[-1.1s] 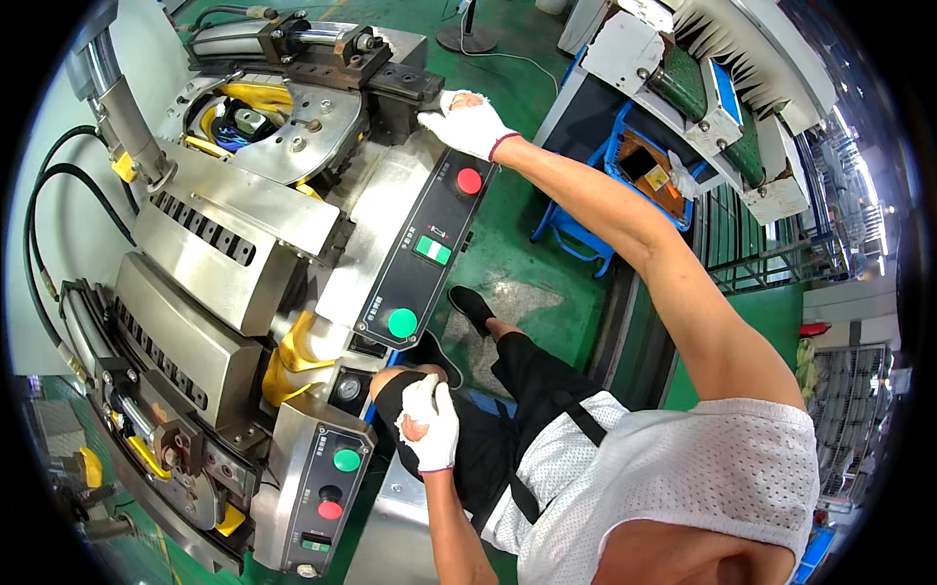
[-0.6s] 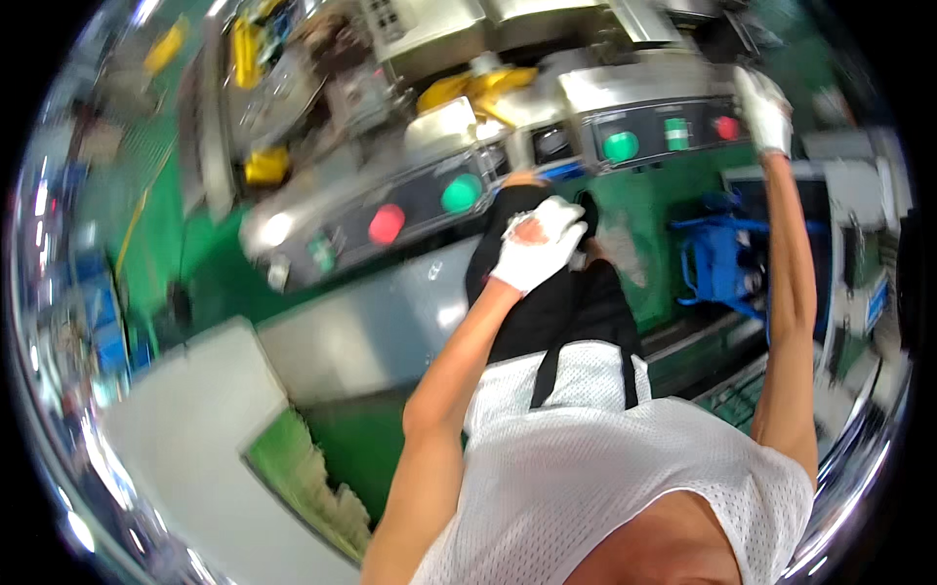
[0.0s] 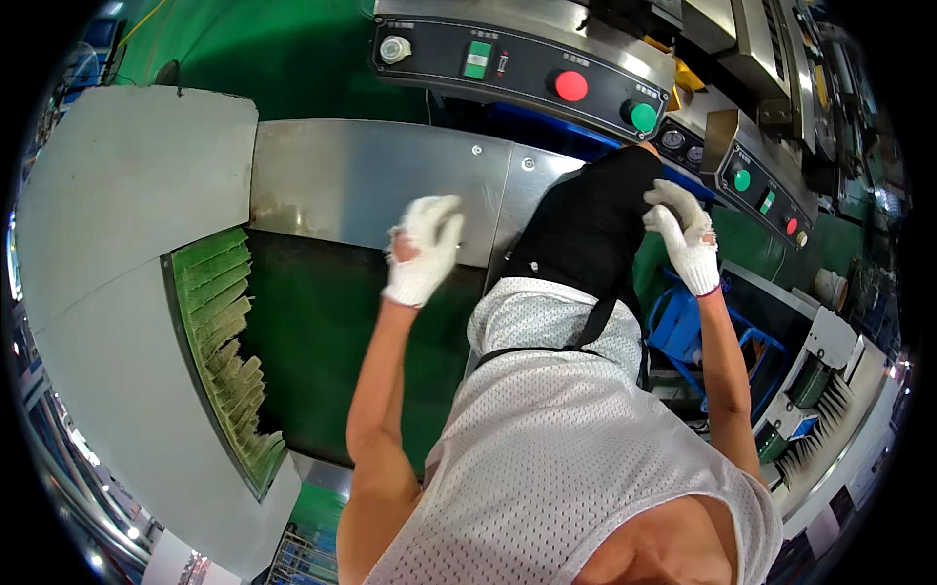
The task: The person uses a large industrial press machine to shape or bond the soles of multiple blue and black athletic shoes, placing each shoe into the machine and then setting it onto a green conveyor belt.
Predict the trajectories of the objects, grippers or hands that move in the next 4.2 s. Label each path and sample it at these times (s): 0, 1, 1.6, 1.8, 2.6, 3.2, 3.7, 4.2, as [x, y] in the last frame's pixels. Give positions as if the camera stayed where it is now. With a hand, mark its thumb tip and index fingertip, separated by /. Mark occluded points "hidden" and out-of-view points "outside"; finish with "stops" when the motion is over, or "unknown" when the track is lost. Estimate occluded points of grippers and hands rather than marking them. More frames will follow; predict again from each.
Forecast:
blue and black athletic shoe: hidden outside outside outside [767, 79] [815, 396] [827, 393] [835, 391]
left hand: [455, 221]/[451, 204] [350, 216]/[329, 189] outside outside [749, 31]/[745, 6] [727, 330]/[747, 330] [597, 207]/[588, 193] [605, 210]/[603, 200]
right hand: [660, 210]/[657, 186] [620, 224]/[618, 197] [667, 253]/[663, 238] [667, 259]/[663, 247] [674, 229]/[728, 183] [808, 389]/[801, 414] [822, 378]/[811, 386] [796, 303]/[800, 307]

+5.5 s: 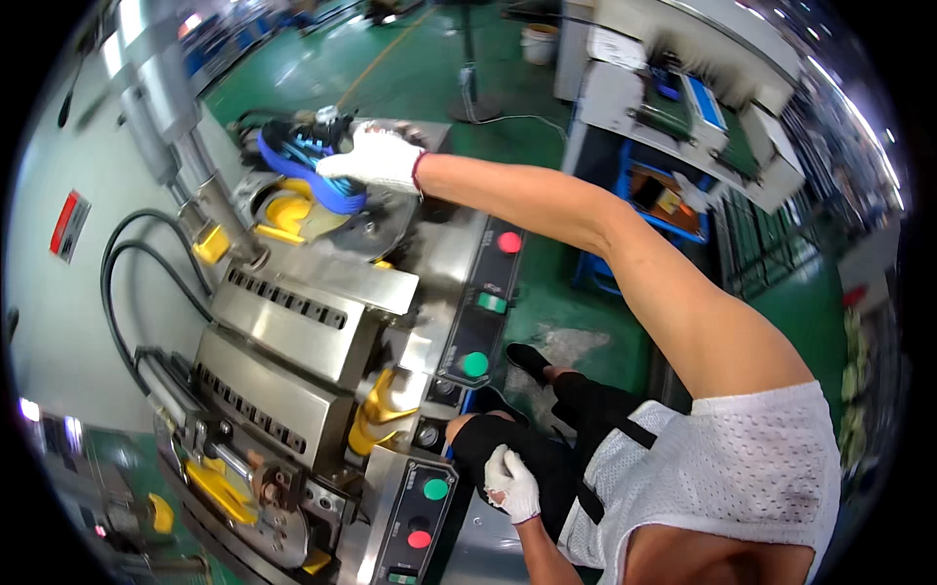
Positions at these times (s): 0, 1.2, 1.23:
blue and black athletic shoe: [310, 161] [749, 111] [743, 120]
right hand: [334, 172]/[368, 155] [738, 122]/[751, 127] [740, 125]/[754, 127]

